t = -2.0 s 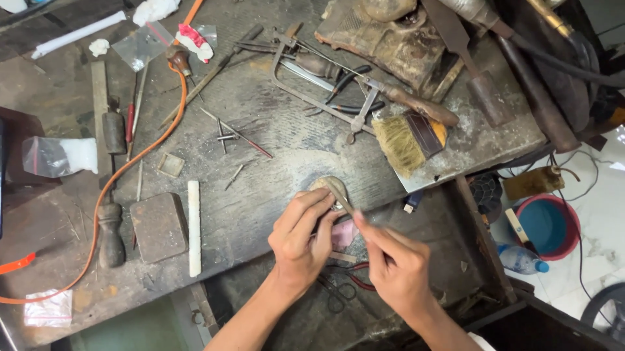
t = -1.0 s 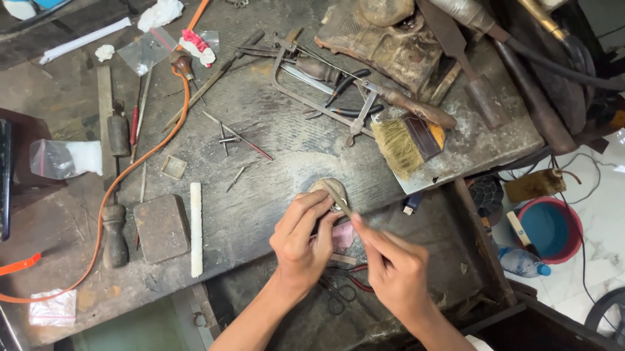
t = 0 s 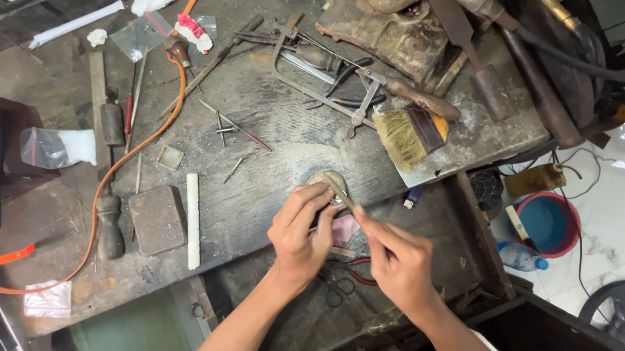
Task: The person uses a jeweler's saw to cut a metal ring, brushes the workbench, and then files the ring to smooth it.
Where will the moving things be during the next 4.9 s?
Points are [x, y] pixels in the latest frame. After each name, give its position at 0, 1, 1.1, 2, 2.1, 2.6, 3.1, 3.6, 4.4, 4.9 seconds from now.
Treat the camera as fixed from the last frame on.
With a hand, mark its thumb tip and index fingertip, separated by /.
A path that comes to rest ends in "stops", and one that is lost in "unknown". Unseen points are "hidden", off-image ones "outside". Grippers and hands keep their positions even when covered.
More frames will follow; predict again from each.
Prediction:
slim metal hand file: [342, 194] [328, 179] [332, 186] [343, 202] [347, 206] [344, 198] [334, 185] [330, 179] [336, 187] [331, 182]
right hand: [365, 227]/[357, 209] [358, 211]/[345, 194] [361, 222]/[352, 202] [370, 235]/[360, 219] [373, 237]/[364, 220] [369, 231]/[360, 214] [362, 218]/[352, 199] [359, 212]/[349, 196] [364, 218]/[354, 199] [359, 215]/[350, 198]

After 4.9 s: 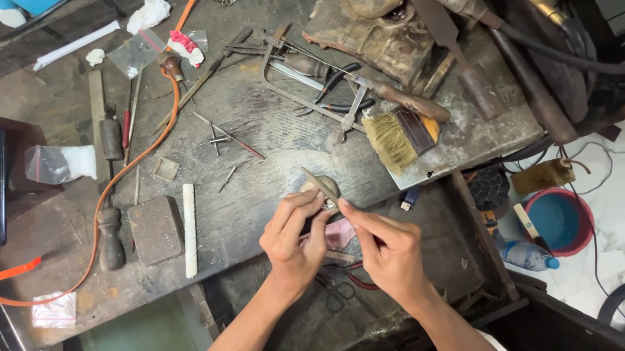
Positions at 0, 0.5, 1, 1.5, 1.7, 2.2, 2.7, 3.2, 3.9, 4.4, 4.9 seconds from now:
slim metal hand file: [323, 187] [324, 191] [337, 205] [363, 206] [342, 207] [328, 190] [332, 196] [342, 200] [329, 162] [334, 169] [331, 167]
left hand: [323, 204]/[322, 201] [322, 205]/[321, 203] [322, 204]/[322, 203] [325, 204]/[324, 201] [326, 204]/[324, 203] [327, 202]/[323, 202] [325, 203]/[324, 203] [324, 204]/[325, 201] [307, 210]/[318, 202] [319, 214]/[322, 195] [321, 213]/[316, 193]
right hand: [353, 219]/[343, 202] [353, 222]/[342, 207] [363, 238]/[353, 221] [381, 240]/[378, 224] [365, 235]/[356, 220] [358, 218]/[344, 203] [358, 230]/[351, 211] [367, 234]/[358, 214] [334, 210]/[332, 199] [338, 219]/[340, 211] [337, 215]/[339, 206]

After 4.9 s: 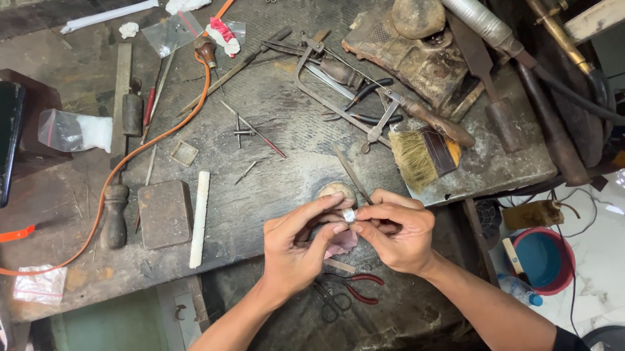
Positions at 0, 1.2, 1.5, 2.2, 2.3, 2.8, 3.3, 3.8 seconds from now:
left hand: [339, 219]/[338, 198] [341, 222]/[330, 187] [343, 222]/[332, 188] [343, 224]/[336, 191] [342, 225]/[335, 191] [343, 224]/[335, 189] [346, 226]/[332, 186] [347, 225]/[330, 187]

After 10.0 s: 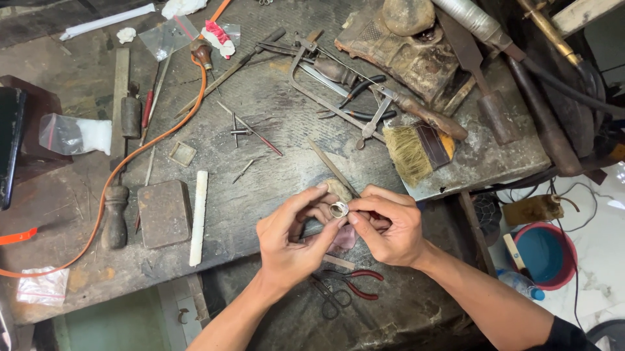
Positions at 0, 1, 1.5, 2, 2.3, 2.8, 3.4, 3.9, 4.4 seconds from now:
left hand: [342, 218]/[323, 188] [344, 220]/[329, 196] [345, 221]/[332, 198] [340, 218]/[335, 199] [340, 218]/[332, 197] [342, 218]/[329, 202] [340, 216]/[320, 184] [337, 214]/[321, 187] [341, 208]/[326, 199]
right hand: [349, 207]/[345, 210] [350, 213]/[345, 209] [351, 213]/[345, 209] [348, 214]/[344, 211] [347, 215]/[343, 210] [349, 214]/[342, 205] [348, 214]/[342, 203] [347, 214]/[342, 202] [363, 207]/[363, 177]

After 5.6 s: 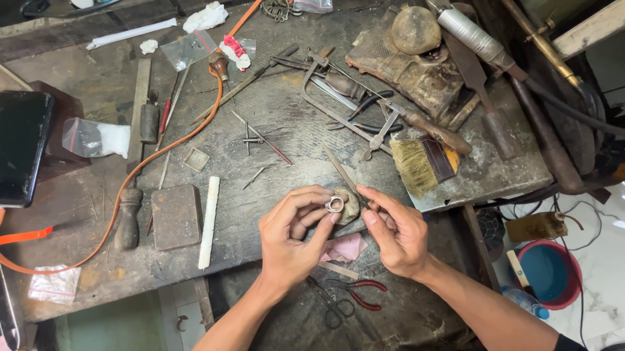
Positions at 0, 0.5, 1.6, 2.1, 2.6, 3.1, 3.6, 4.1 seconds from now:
small silver ring: [335, 204] [331, 208] [350, 214] stops
slim metal hand file: [345, 175] [344, 175] [370, 211] [370, 223] [354, 208] [355, 210] [356, 216] [350, 200]
left hand: [337, 214]/[328, 200] [333, 211]/[329, 201] [353, 219]/[344, 207] [353, 219]/[343, 204] [350, 214]/[343, 206] stops
right hand: [370, 215]/[364, 189] [373, 213]/[363, 191] [386, 255]/[385, 231] [387, 267]/[388, 246] [377, 247]/[367, 230] [378, 251]/[368, 232] [377, 255]/[371, 235] [374, 241]/[362, 223]

